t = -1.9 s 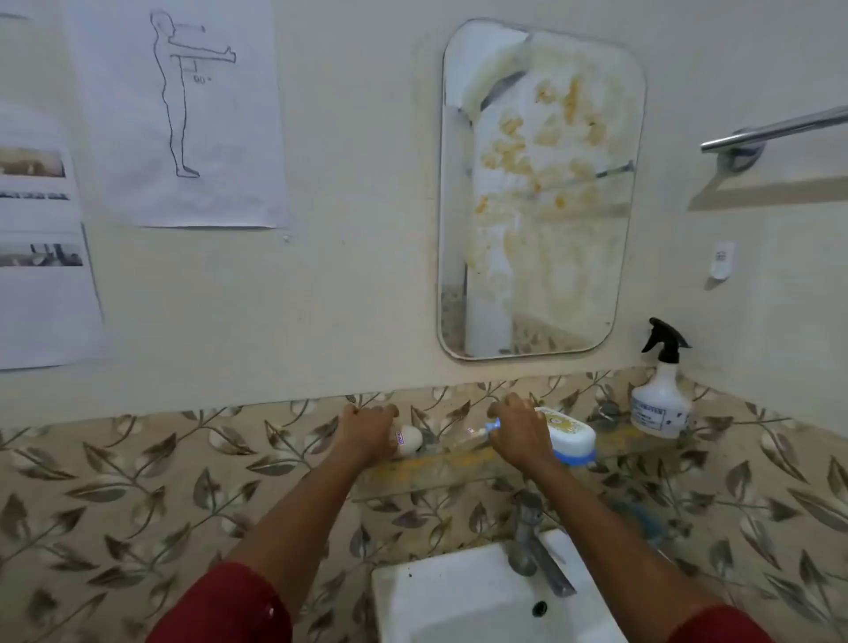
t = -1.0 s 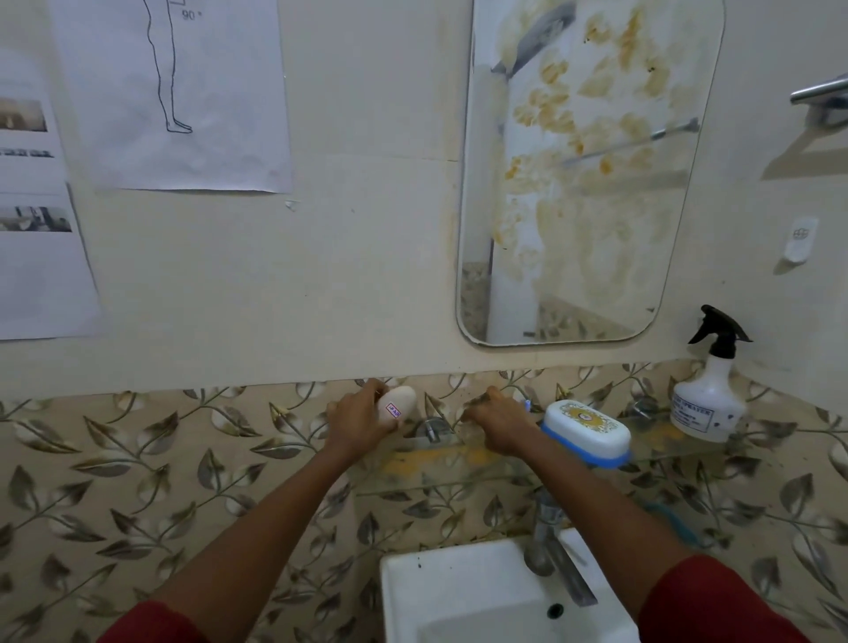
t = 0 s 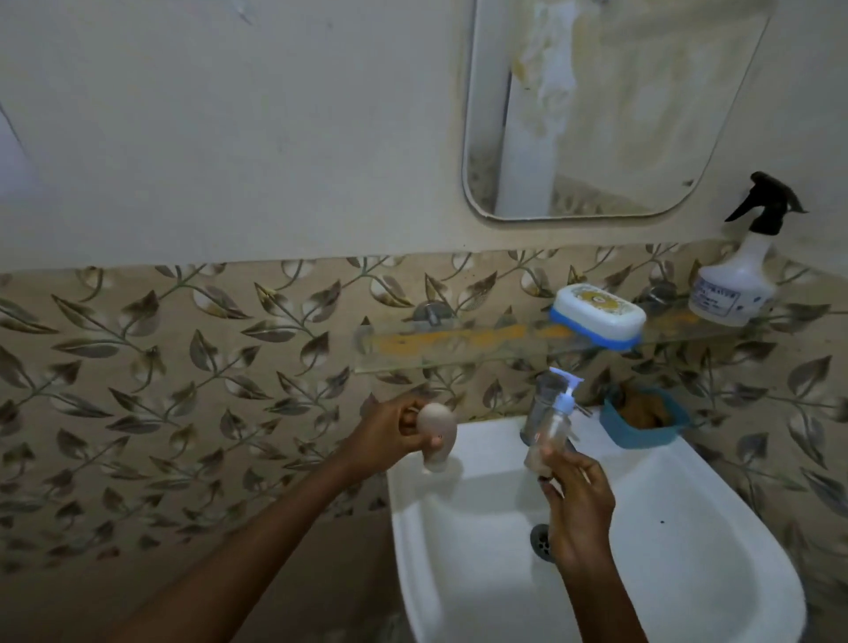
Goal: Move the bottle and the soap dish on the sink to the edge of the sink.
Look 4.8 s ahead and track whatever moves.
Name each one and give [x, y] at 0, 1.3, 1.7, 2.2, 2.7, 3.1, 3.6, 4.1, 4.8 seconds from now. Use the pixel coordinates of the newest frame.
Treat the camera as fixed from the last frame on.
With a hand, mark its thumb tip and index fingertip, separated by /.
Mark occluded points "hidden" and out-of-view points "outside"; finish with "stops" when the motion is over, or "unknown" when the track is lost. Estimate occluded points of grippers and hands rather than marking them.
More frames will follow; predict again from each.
small beige bottle: [436, 432] [419, 432] [427, 424] hidden hidden hidden hidden hidden [396, 446]
small clear bottle with blue pump: [551, 431] [470, 427] [467, 434] stops
white and blue soap dish: [598, 316] [598, 316] [598, 316] [592, 311] [582, 347] [545, 422] [504, 428] [505, 431] [487, 456]
left hand: [440, 445]/[435, 414] [430, 446]/[415, 410] [437, 420]/[433, 395] [458, 400]/[456, 387] [444, 400]/[443, 384] [437, 408]/[441, 388] [430, 409]/[438, 392] [432, 421]/[446, 392] [468, 337]/[493, 318]
right hand: [542, 448]/[561, 453] [452, 445]/[472, 429] [545, 417]/[542, 405] [581, 327]/[612, 286] [566, 381]/[611, 336] [519, 449]/[569, 419] [486, 448]/[524, 420] [491, 453]/[523, 434] [614, 363]/[620, 360]

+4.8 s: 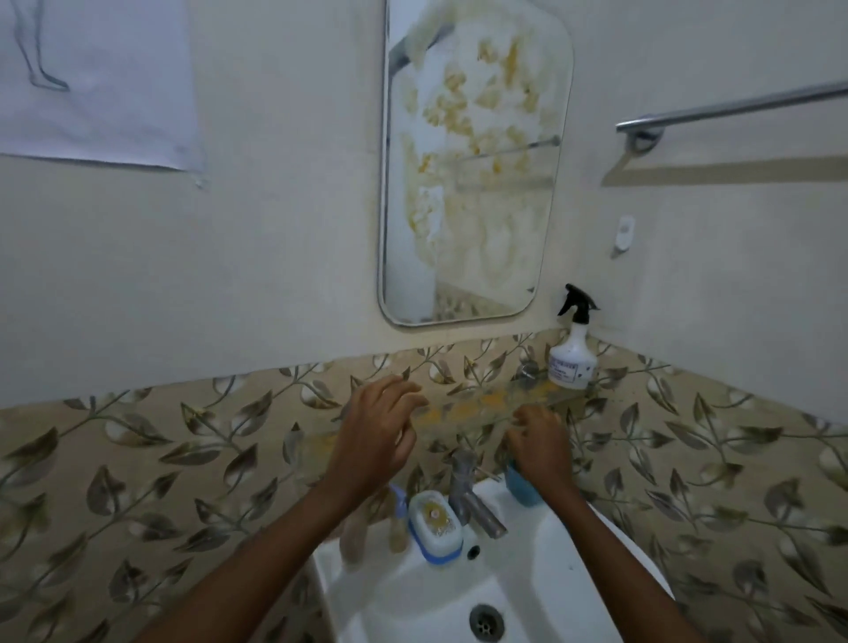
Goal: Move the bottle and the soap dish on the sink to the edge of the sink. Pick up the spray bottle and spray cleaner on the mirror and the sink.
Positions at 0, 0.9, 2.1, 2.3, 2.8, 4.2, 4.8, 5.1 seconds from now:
white spray bottle with black trigger: [572, 351] [570, 352] [492, 264] [492, 237] [526, 172] [580, 213] [548, 242] [574, 256]
left hand: [405, 424]/[422, 406] [419, 318]/[429, 314] [511, 310]/[475, 221] [512, 275]/[477, 186] [382, 140]/[377, 99] stops
right hand: [512, 427]/[515, 425] [568, 325]/[574, 331] [478, 223]/[482, 201] [486, 189]/[486, 171] [527, 110]/[515, 102] [581, 164]/[574, 153] [538, 187]/[522, 179] [574, 211]/[563, 199]

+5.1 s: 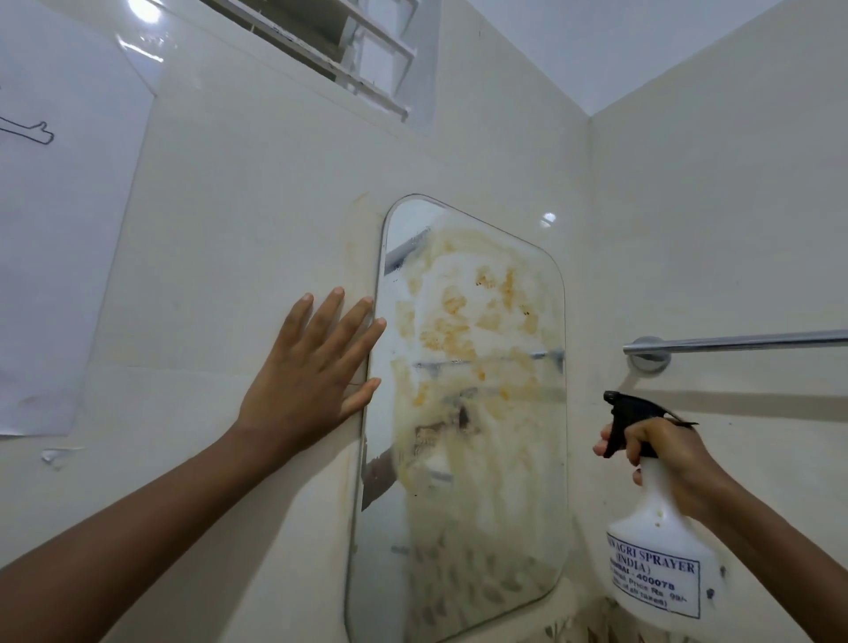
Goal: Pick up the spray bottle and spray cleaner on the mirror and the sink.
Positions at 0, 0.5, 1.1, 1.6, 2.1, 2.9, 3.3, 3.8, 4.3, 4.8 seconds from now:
white spray bottle with black trigger: [660, 541] [643, 609] outside outside [643, 438] [625, 497] [660, 548] [672, 636] outside outside
right hand: [633, 463]/[609, 442] [591, 508]/[561, 494] [606, 611]/[572, 596] [671, 609]/[634, 567] [626, 374]/[613, 359] [593, 418]/[569, 400] [633, 466]/[613, 447] [616, 526]/[587, 513] [585, 621]/[567, 625] [656, 632]/[635, 610]

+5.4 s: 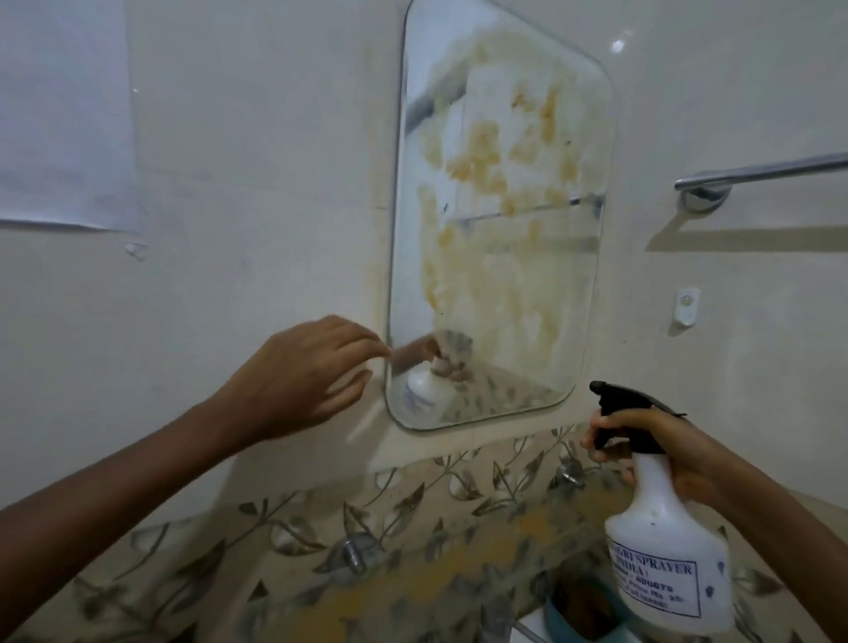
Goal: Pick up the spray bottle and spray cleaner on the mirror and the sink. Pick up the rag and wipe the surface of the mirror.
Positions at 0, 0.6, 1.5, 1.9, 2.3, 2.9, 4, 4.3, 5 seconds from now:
white spray bottle with black trigger: [662, 537] outside outside outside outside [712, 642] outside outside outside
left hand: [368, 374]/[382, 357] [258, 571]/[277, 559] [295, 581]/[315, 568] [366, 560]/[385, 553] [394, 556]/[412, 552] [415, 561]/[431, 561] outside outside outside
right hand: [592, 420]/[589, 431] [453, 608]/[445, 600] [500, 617]/[498, 633] [574, 588]/[570, 600] [636, 564]/[625, 569] [673, 544]/[655, 533] outside outside [569, 597]/[586, 627]

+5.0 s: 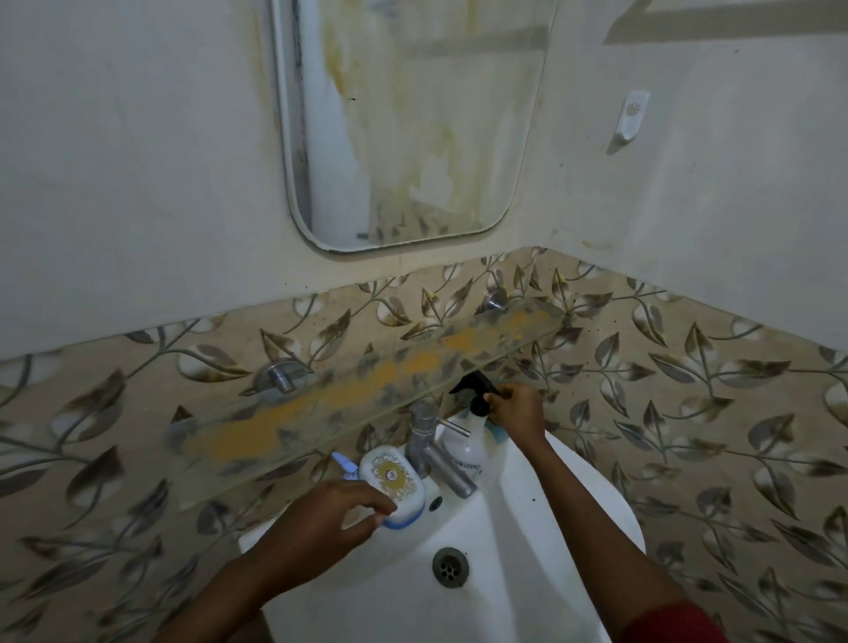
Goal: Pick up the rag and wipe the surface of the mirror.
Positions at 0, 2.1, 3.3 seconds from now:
brown rag: hidden [537, 369] [407, 308]
left hand: [385, 518]/[398, 516] [476, 445]/[491, 457] [368, 240]/[385, 239]
right hand: [486, 398]/[498, 417] [560, 341]/[554, 340] [457, 232]/[456, 224]

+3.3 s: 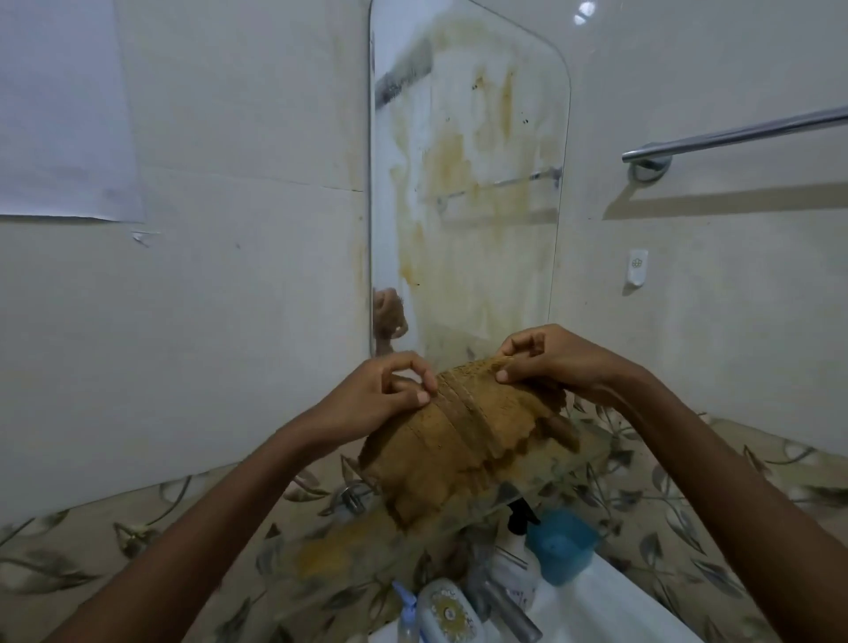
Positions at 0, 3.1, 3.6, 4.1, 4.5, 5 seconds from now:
brown rag: [461, 437] [390, 317] [524, 296] [503, 264] [400, 263] [519, 310]
left hand: [431, 387]/[444, 386] [373, 216]/[379, 181] [372, 218]/[376, 180] [370, 221]/[376, 184] [353, 211]/[373, 157] [368, 225]/[365, 168]
right hand: [495, 377]/[494, 371] [345, 330]/[360, 289] [499, 277]/[528, 268] [479, 259]/[506, 231] [356, 286]/[364, 236] [499, 293]/[526, 289]

